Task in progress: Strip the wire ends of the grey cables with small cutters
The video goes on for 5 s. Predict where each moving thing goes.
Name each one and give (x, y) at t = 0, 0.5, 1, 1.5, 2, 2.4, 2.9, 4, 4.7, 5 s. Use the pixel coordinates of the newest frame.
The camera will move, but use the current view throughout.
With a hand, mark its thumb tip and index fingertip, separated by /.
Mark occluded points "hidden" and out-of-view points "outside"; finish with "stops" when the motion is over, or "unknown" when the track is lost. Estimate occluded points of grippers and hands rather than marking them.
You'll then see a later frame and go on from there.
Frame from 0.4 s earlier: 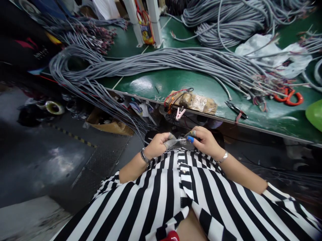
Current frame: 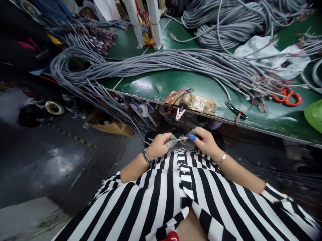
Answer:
grey cable: (178, 140) (179, 137) (179, 136) (177, 134) (170, 131) (168, 131) (174, 133) (173, 133) (175, 137) (168, 132)
left hand: (179, 143)/(176, 144) (180, 141)/(178, 141) (183, 141)/(177, 139) (177, 136)/(174, 139) (170, 134)/(171, 138) (167, 134)/(168, 141) (174, 140)/(173, 139) (175, 136)/(171, 137) (175, 141)/(172, 139) (168, 136)/(165, 138)
right hand: (189, 137)/(192, 140) (197, 132)/(195, 136) (185, 137)/(186, 126) (181, 133)/(184, 125) (176, 130)/(177, 125) (174, 132)/(176, 126) (184, 133)/(185, 128) (179, 140)/(177, 132) (188, 142)/(189, 145) (194, 130)/(197, 136)

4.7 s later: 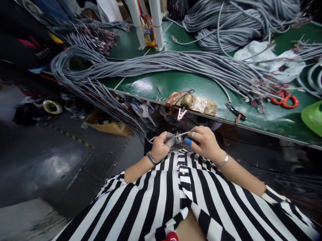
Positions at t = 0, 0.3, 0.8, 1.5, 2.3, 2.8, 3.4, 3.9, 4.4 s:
grey cable: (176, 137) (170, 132) (172, 132) (163, 129) (171, 130) (171, 132) (173, 133) (172, 130) (173, 130)
left hand: (176, 140)/(173, 138) (169, 135)/(166, 137) (172, 139)/(168, 139) (164, 133)/(162, 135) (169, 133)/(169, 139) (172, 138)/(170, 138) (178, 142)/(173, 131) (174, 135)/(174, 135) (172, 135)/(171, 135)
right hand: (190, 141)/(191, 144) (196, 130)/(198, 136) (184, 130)/(189, 133) (223, 116)/(210, 126) (181, 129)/(180, 126) (174, 133)/(176, 133) (177, 130)/(180, 131) (177, 134)/(178, 134) (178, 140)/(176, 137)

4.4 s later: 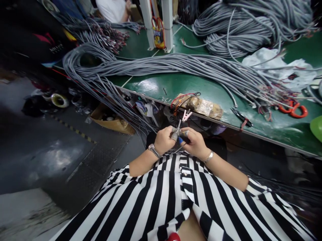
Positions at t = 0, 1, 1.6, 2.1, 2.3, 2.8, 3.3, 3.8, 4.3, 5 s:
grey cable: (178, 131) (176, 133) (167, 142) (152, 131) (160, 137) (178, 144) (172, 146) (174, 146) (175, 145) (173, 143)
left hand: (176, 136)/(175, 136) (173, 126)/(171, 128) (152, 120)/(154, 123) (153, 132)/(158, 140) (158, 140)/(163, 139) (177, 148)/(177, 149) (171, 149)/(173, 147) (175, 150)/(177, 147) (174, 149)/(175, 146) (166, 142)/(174, 143)
right hand: (181, 141)/(180, 138) (180, 136)/(183, 132) (184, 139)/(184, 140) (199, 132)/(196, 131) (198, 131)/(197, 135) (183, 135)/(187, 142) (189, 131)/(192, 135) (177, 139)/(179, 134) (178, 139)/(182, 134) (180, 139)/(184, 133)

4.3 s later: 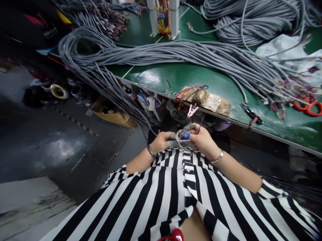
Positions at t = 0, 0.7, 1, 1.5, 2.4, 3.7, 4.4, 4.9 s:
grey cable: (179, 141) (177, 140) (181, 139) (178, 131) (180, 135) (175, 133) (184, 123) (187, 117)
left hand: (178, 146)/(179, 142) (170, 138)/(178, 139) (184, 137)/(182, 136) (175, 122)/(172, 123) (172, 114)/(169, 119) (171, 139)/(174, 141) (180, 126)/(182, 123) (185, 118)/(185, 119)
right hand: (183, 135)/(186, 130) (185, 135)/(189, 129) (185, 136)/(190, 130) (187, 144)/(182, 144) (193, 140)/(194, 143) (180, 138)/(175, 137) (203, 108)/(194, 118) (196, 101)/(191, 113)

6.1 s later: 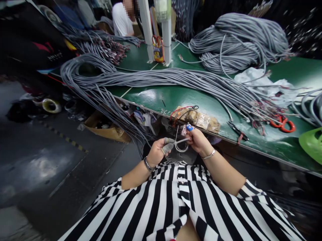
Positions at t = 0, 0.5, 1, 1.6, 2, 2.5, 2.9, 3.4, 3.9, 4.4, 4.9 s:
grey cable: (176, 143) (181, 138) (180, 145) (177, 153) (179, 146) (180, 145) (180, 146) (177, 152) (175, 146) (177, 148) (177, 158)
left hand: (173, 145)/(174, 143) (179, 139)/(179, 140) (178, 146)/(178, 147) (174, 156)/(175, 153) (177, 149)/(177, 147) (177, 147)/(178, 146) (177, 148)/(178, 147) (173, 156)/(175, 153) (171, 149)/(171, 147) (175, 150)/(172, 153) (175, 157)/(173, 161)
right hand: (188, 125)/(188, 132) (189, 122)/(187, 132) (194, 125)/(186, 134) (193, 132)/(189, 143) (189, 124)/(186, 132) (191, 121)/(184, 130) (192, 121)/(185, 130) (189, 147)/(189, 149) (188, 150)/(193, 156) (187, 155)/(187, 145) (183, 159)/(182, 160)

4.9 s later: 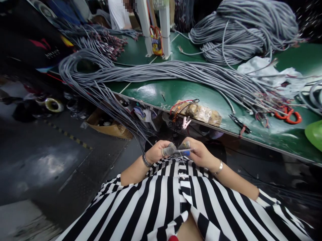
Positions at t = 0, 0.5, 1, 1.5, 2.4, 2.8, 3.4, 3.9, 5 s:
grey cable: (178, 151) (178, 147) (178, 130) (182, 131) (177, 136) (181, 132) (177, 143) (175, 135) (179, 144)
left hand: (175, 151)/(173, 155) (176, 148)/(178, 146) (175, 132)/(175, 131) (180, 133)/(180, 133) (174, 139)/(175, 136) (179, 135)/(179, 133) (174, 146)/(176, 146) (174, 137)/(175, 137) (179, 144)/(176, 149)
right hand: (183, 153)/(182, 154) (197, 124)/(197, 132) (188, 117)/(186, 125) (188, 117)/(184, 125) (189, 119)/(188, 127) (192, 116)/(184, 125) (194, 120)/(185, 129) (207, 127)/(200, 133) (197, 141)/(199, 140)

